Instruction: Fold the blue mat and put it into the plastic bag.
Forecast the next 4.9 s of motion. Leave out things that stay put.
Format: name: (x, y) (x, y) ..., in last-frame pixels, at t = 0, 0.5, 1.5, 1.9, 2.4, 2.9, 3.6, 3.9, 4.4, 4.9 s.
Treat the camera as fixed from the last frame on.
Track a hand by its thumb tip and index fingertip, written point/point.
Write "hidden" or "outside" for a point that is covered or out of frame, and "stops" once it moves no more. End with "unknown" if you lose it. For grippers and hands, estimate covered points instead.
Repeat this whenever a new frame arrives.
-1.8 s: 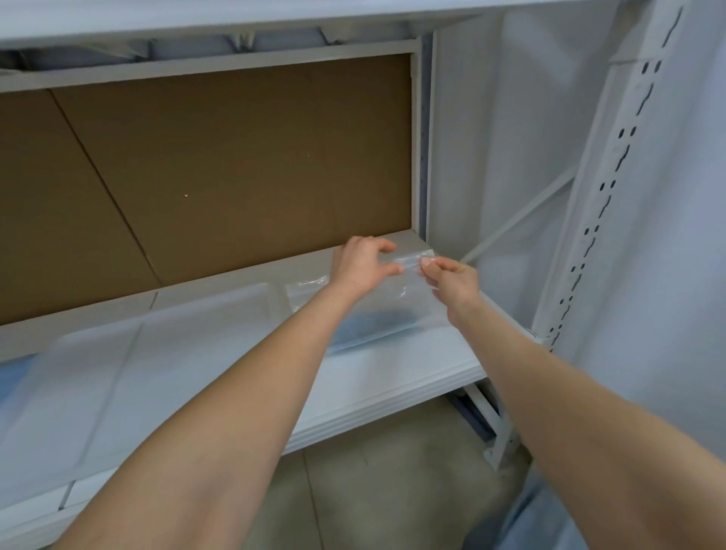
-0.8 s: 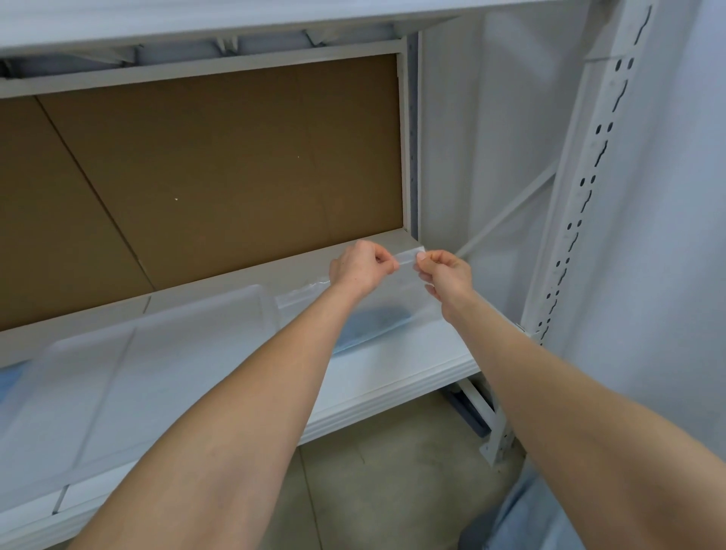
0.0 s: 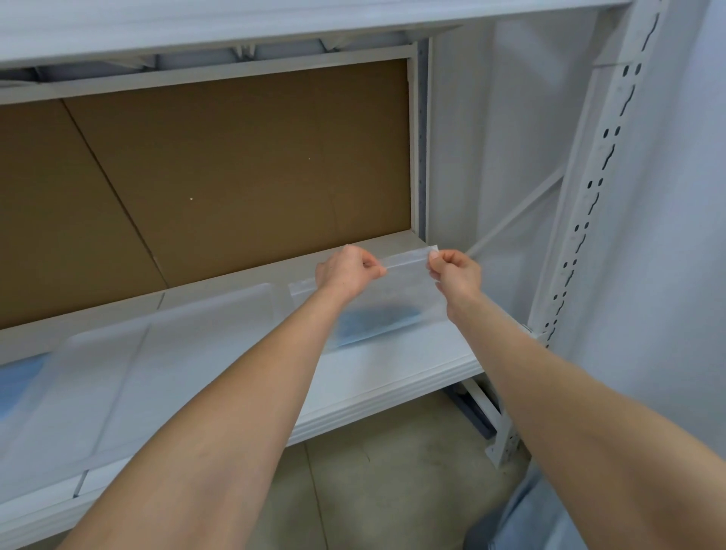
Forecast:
left hand: (382, 266)/(377, 269) (357, 267)/(352, 268) (351, 275)/(346, 276) (342, 278)/(335, 279) (330, 286)/(326, 290) (343, 284)/(331, 260) (326, 277)/(326, 284) (388, 267)/(378, 262) (382, 271)/(375, 280) (339, 278)/(334, 285)
right hand: (431, 254)/(432, 260) (438, 251)/(437, 257) (389, 274)/(381, 270) (390, 269)/(378, 266) (388, 271)/(376, 264) (386, 271)/(374, 269) (405, 262)/(418, 264) (401, 262)/(403, 265) (413, 260)/(408, 276) (434, 259)/(426, 272)

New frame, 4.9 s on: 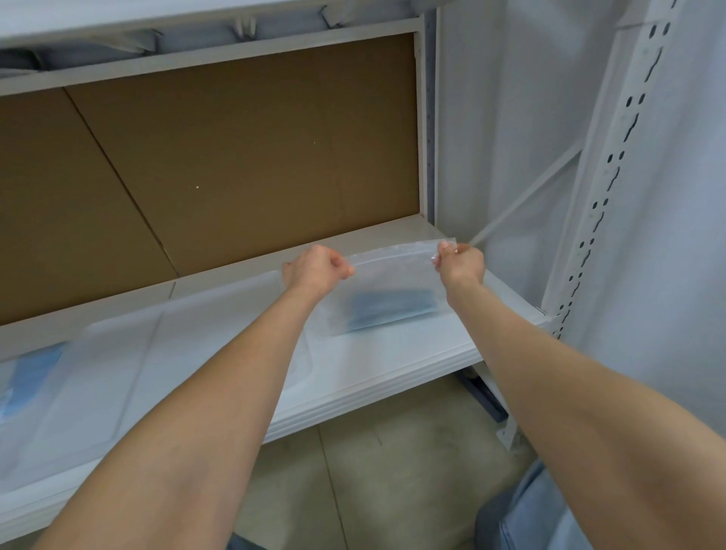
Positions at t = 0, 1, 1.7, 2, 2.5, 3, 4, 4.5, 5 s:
clear zip bag with folded blue mat: (383, 289) (388, 293) (390, 300) (390, 297) (389, 284) (387, 288) (412, 279) (474, 280) (655, 401)
left hand: (348, 263)/(343, 270) (323, 270)/(326, 275) (392, 333)/(393, 311) (385, 308)/(381, 313) (354, 290)/(361, 290) (386, 299)/(377, 265) (419, 304)/(385, 262) (468, 255)/(443, 255) (630, 344)/(599, 340)
right hand: (445, 242)/(437, 255) (437, 261)/(452, 259) (401, 309)/(409, 285) (409, 318)/(406, 305) (418, 266)/(433, 257) (431, 262)/(434, 256) (423, 275)/(421, 273) (493, 265)/(482, 264) (626, 350)/(612, 351)

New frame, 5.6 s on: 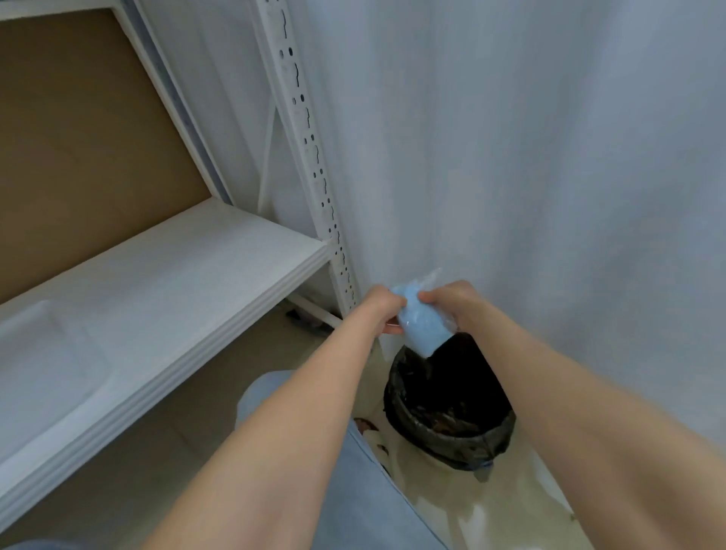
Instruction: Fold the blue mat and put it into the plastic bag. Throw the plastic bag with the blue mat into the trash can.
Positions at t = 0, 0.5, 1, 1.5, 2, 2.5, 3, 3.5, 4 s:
clear zip bag with folded blue mat: (422, 319) (448, 365) (446, 383) (443, 411) hidden hidden hidden hidden hidden
translucent plastic tray: (34, 374) (34, 374) (34, 374) (34, 374) (34, 374) (34, 374) outside (106, 333) (103, 324)
left hand: (402, 307)/(402, 302) (434, 365)/(430, 358) (426, 368)/(419, 362) (373, 313)/(372, 302) (193, 269)/(188, 244) outside (12, 372)/outside (92, 324)/(80, 318) outside
right hand: (415, 302)/(425, 305) (454, 337)/(453, 352) (444, 359)/(454, 376) (414, 307)/(415, 297) (233, 253)/(224, 230) (51, 334)/(54, 299) (103, 328)/(94, 323) (200, 271)/(195, 262) (89, 325)/(106, 302)

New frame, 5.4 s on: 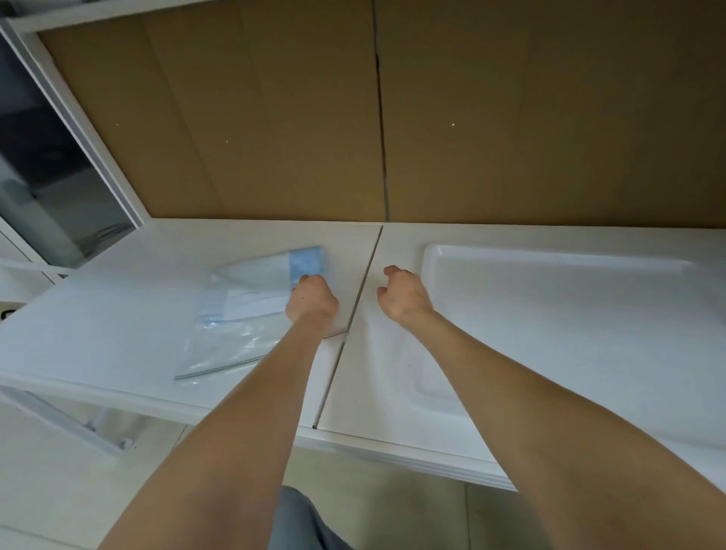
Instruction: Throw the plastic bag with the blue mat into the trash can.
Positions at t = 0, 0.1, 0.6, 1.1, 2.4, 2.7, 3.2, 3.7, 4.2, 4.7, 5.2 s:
clear zip bag with white label: (259, 314) (287, 312) (380, 307) (517, 325) (569, 363) (589, 365) (590, 364) (588, 358) (593, 361) (592, 357) (604, 358)
folded white and blue mat: (263, 287) (290, 283) (400, 303) (572, 318) (665, 388) (685, 396) (693, 400) (668, 383) (675, 388) (662, 381) (673, 383)
left hand: (316, 297)/(315, 287) (339, 288)/(340, 273) (450, 251)/(443, 224) (547, 308)/(552, 290) (625, 377)/(627, 390) (649, 392)/(649, 398) (661, 381)/(652, 398) (629, 352)/(627, 363) (654, 356)/(697, 348) (632, 334)/(667, 313) (660, 388)/(700, 300)
right hand: (388, 285)/(388, 271) (394, 280)/(402, 274) (451, 229)/(440, 254) (609, 308)/(594, 302) (690, 334)/(687, 362) (646, 373)/(640, 384) (667, 387)/(657, 383) (663, 378)/(668, 384) (699, 350)/(702, 362) outside/(723, 373) outside

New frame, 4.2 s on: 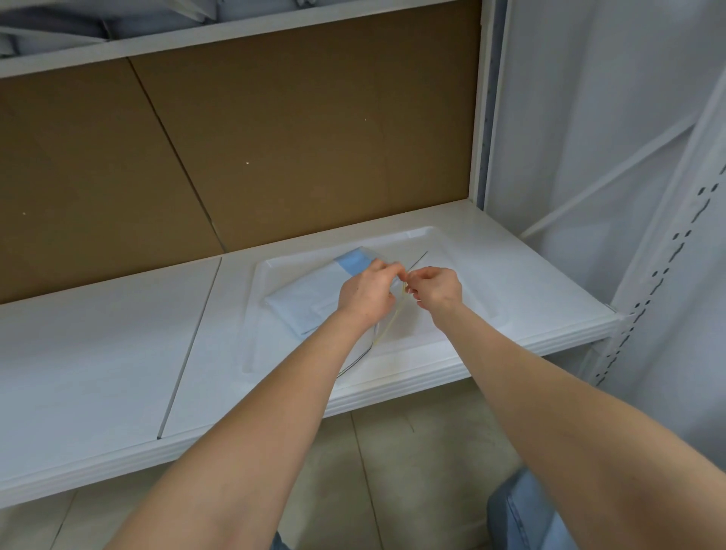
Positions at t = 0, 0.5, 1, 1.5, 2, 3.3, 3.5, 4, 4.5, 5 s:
clear zip bag with white label: (346, 303) (349, 302) (351, 299) (355, 299) (355, 300) (376, 290) (374, 291) (366, 294) (367, 275) (347, 274)
folded white and blue mat: (323, 291) (324, 292) (326, 289) (330, 290) (333, 290) (365, 295) (355, 293) (347, 298) (353, 277) (380, 270)
left hand: (380, 288)/(402, 275) (367, 278)/(389, 260) (390, 306)/(391, 246) (381, 309)/(388, 259) (399, 313)/(378, 310) (389, 264)/(389, 277) (340, 264)/(330, 263) (307, 283)/(302, 297) (299, 285)/(309, 288) (311, 263)/(306, 264)
right hand: (406, 276)/(404, 283) (426, 286)/(420, 286) (438, 281)/(429, 279) (408, 286)/(426, 299) (400, 319)/(397, 316) (398, 286)/(404, 292) (371, 292)/(379, 297) (358, 299)/(368, 305) (383, 297)/(380, 292) (415, 268)/(417, 264)

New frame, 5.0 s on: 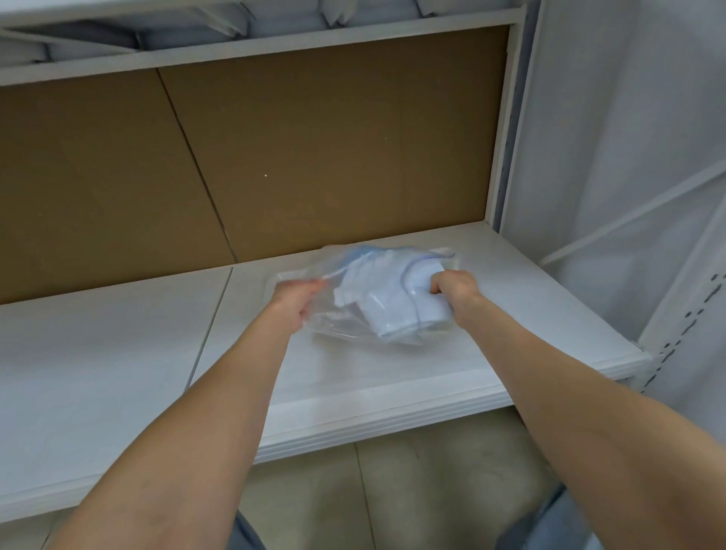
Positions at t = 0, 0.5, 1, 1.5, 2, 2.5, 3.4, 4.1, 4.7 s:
clear zip bag with white label: (363, 295) (318, 254) (307, 244) (414, 218) (566, 275) outside outside outside outside
folded white and blue mat: (397, 293) (409, 268) (422, 296) (422, 309) stops
left hand: (327, 281)/(322, 282) (253, 246)/(267, 250) (264, 246)/(273, 241) (355, 227)/(365, 227) (536, 287)/(529, 284) (665, 399)/(688, 392) outside outside outside/(627, 538)
right hand: (434, 294)/(437, 289) (448, 294)/(447, 293) (452, 312)/(447, 305) (437, 234)/(424, 252) (568, 294)/(566, 289) outside outside outside outside

